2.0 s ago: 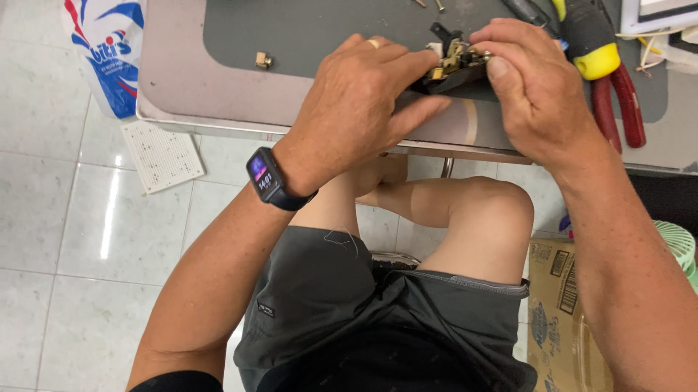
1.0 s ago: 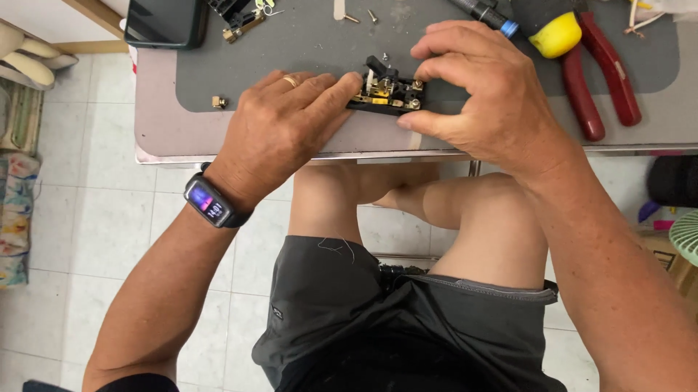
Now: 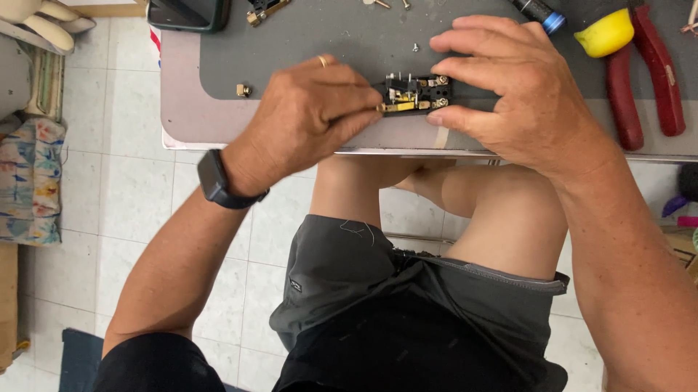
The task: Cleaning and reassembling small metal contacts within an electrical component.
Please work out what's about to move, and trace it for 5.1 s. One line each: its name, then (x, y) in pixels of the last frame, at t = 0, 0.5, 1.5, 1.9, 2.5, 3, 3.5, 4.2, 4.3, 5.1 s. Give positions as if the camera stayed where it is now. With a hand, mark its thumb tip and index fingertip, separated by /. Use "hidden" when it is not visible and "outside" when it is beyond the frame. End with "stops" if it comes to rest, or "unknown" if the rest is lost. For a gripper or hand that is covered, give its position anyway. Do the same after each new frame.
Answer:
black switch base with brass contacts: (414, 95) (421, 94) (414, 95) (417, 93) (412, 88) (414, 87) (416, 86) (416, 73) (415, 73) (413, 78)
left hand: (381, 111)/(383, 104) (390, 111)/(387, 104) (381, 105)/(376, 118) (384, 104)/(382, 101) (368, 115)/(372, 76) (381, 104)/(387, 101) (379, 105)/(383, 88) (397, 110)/(391, 85) (398, 118)/(387, 81) (385, 102)/(381, 47)
right hand: (432, 115)/(439, 77) (434, 112)/(439, 81) (444, 104)/(428, 63) (447, 100)/(433, 65) (449, 93)/(433, 62) (449, 92)/(434, 61) (443, 105)/(437, 61) (447, 80)/(456, 38) (452, 71)/(466, 47) (453, 101)/(457, 51)

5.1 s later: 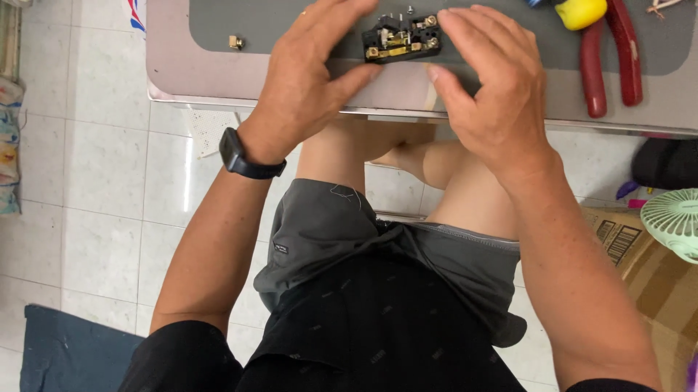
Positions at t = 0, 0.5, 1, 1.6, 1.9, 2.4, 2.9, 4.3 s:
small brass screw terminal: (236, 42) (236, 42) (236, 42) (323, 30) (376, 22) (376, 27) (388, 27) (291, 28)
left hand: (373, 64)/(372, 5) (368, 60)/outside (337, 61)/(333, 7) (269, 36)/(265, 34) (356, 21)/(363, 29) (365, 25)/(371, 30) (378, 22)/(380, 31) (280, 23)/(257, 38)
right hand: (437, 67)/(443, 15) (416, 58)/(415, 3) (427, 63)/outside (424, 61)/outside (423, 63)/(436, 2) (423, 62)/outside (426, 62)/outside (416, 51)/outside

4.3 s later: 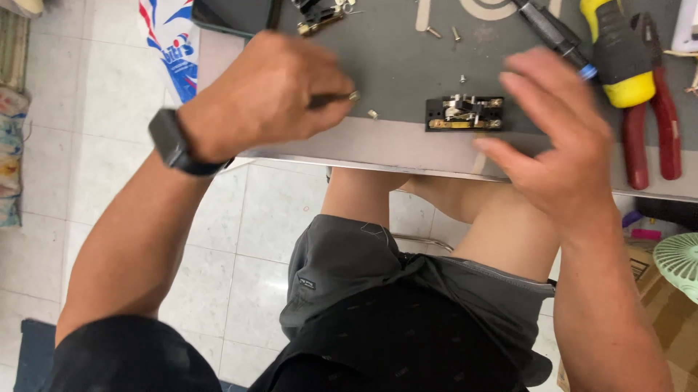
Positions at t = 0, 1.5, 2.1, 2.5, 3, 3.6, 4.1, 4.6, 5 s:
small brass screw terminal: (353, 96) (335, 130) (328, 122) (345, 125) (365, 118) (401, 104) (439, 101) stops
tiny metal contact piece: (373, 113) (340, 131) (331, 125) hidden hidden hidden hidden hidden hidden
left hand: (344, 93)/(321, 107) (329, 132)/(330, 128) (320, 123)/(329, 123) (339, 130)/(346, 125) (367, 125)/(371, 120) (400, 109)/(404, 103) (427, 101)/(405, 109) (422, 96)/(399, 104) (423, 99)/(416, 110)
right hand: (477, 125)/(508, 81) (361, 126)/(378, 162) (347, 123)/(366, 160) (362, 135)/(355, 121) (381, 135)/(377, 113) (498, 148)/(509, 127) (486, 138)/(499, 76) (493, 134)/(503, 69) (489, 133)/(503, 69)

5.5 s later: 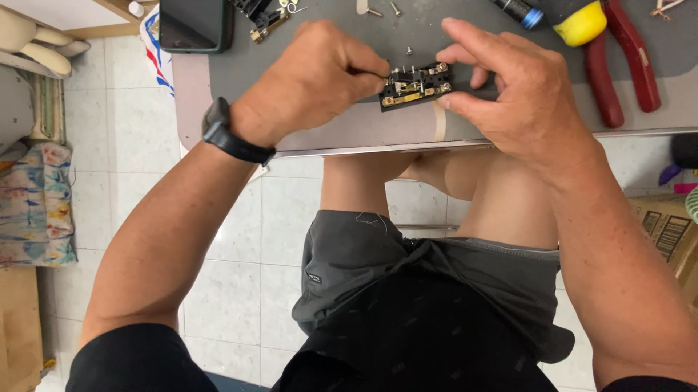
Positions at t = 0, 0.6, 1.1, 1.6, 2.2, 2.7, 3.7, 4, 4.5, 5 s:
black switch base with brass contacts: (416, 87) (416, 87) (414, 90) (415, 88) (408, 74) (407, 71) (411, 67) (414, 63) (427, 76) (427, 76)
left hand: (374, 82)/(370, 92) (381, 81)/(369, 97) (370, 95)/(381, 89) (388, 117)/(388, 86) (391, 117)/(381, 76) (406, 113)/(389, 80) (419, 114)/(400, 95) (403, 101)/(405, 94) (398, 96)/(403, 96) (402, 94)/(399, 99)
right hand: (448, 99)/(444, 24) (449, 98)/(447, 23) (448, 100)/(446, 24) (450, 94)/(443, 18) (418, 110)/(421, 94) (414, 102)/(409, 105) (453, 70)/(436, 34) (440, 72)/(408, 18) (442, 77)/(438, 42) (447, 76)/(448, 60)

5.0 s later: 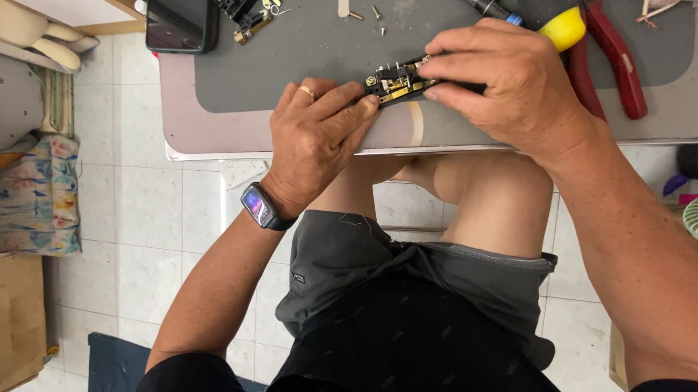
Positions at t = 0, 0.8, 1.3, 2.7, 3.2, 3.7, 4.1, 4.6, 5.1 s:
black switch base with brass contacts: (401, 82) (400, 84) (406, 81) (396, 82) (394, 98) stops
left hand: (375, 99)/(372, 104) (373, 103)/(379, 95) (383, 104)/(379, 93) (375, 123)/(368, 74) (366, 114)/(371, 104) (365, 102)/(364, 103) (366, 112)/(369, 104) (370, 121)/(366, 112) (369, 116)/(366, 111)
right hand: (423, 82)/(422, 66) (423, 87)/(420, 51) (424, 89)/(425, 51) (427, 93)/(426, 58) (417, 112)/(412, 59) (416, 113)/(411, 52) (429, 110)/(412, 45) (430, 108)/(413, 47) (425, 104)/(410, 51)

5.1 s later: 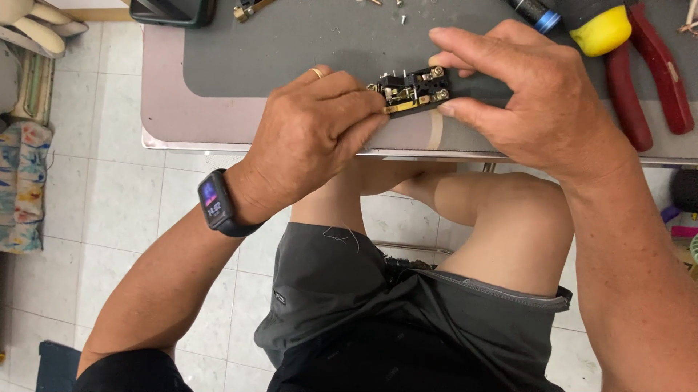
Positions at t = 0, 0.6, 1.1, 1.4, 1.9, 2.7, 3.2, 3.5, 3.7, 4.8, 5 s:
left hand: (383, 108)/(379, 102) (375, 103)/(375, 93) (363, 103)/(369, 87) (356, 115)/(353, 52) (380, 145)/(388, 49) (410, 144)/(411, 28) (414, 149)/(413, 33) (410, 148)/(410, 39) (399, 140)/(411, 40) (366, 114)/(417, 29) (383, 119)/(377, 58)
right hand: (445, 101)/(436, 35) (441, 104)/(436, 37) (442, 101)/(434, 31) (453, 90)/(431, 32) (428, 136)/(433, 127) (415, 127)/(415, 132) (417, 126)/(418, 131) (421, 125)/(419, 126) (424, 123)/(421, 120) (402, 130)/(401, 106) (470, 87)/(461, 58)

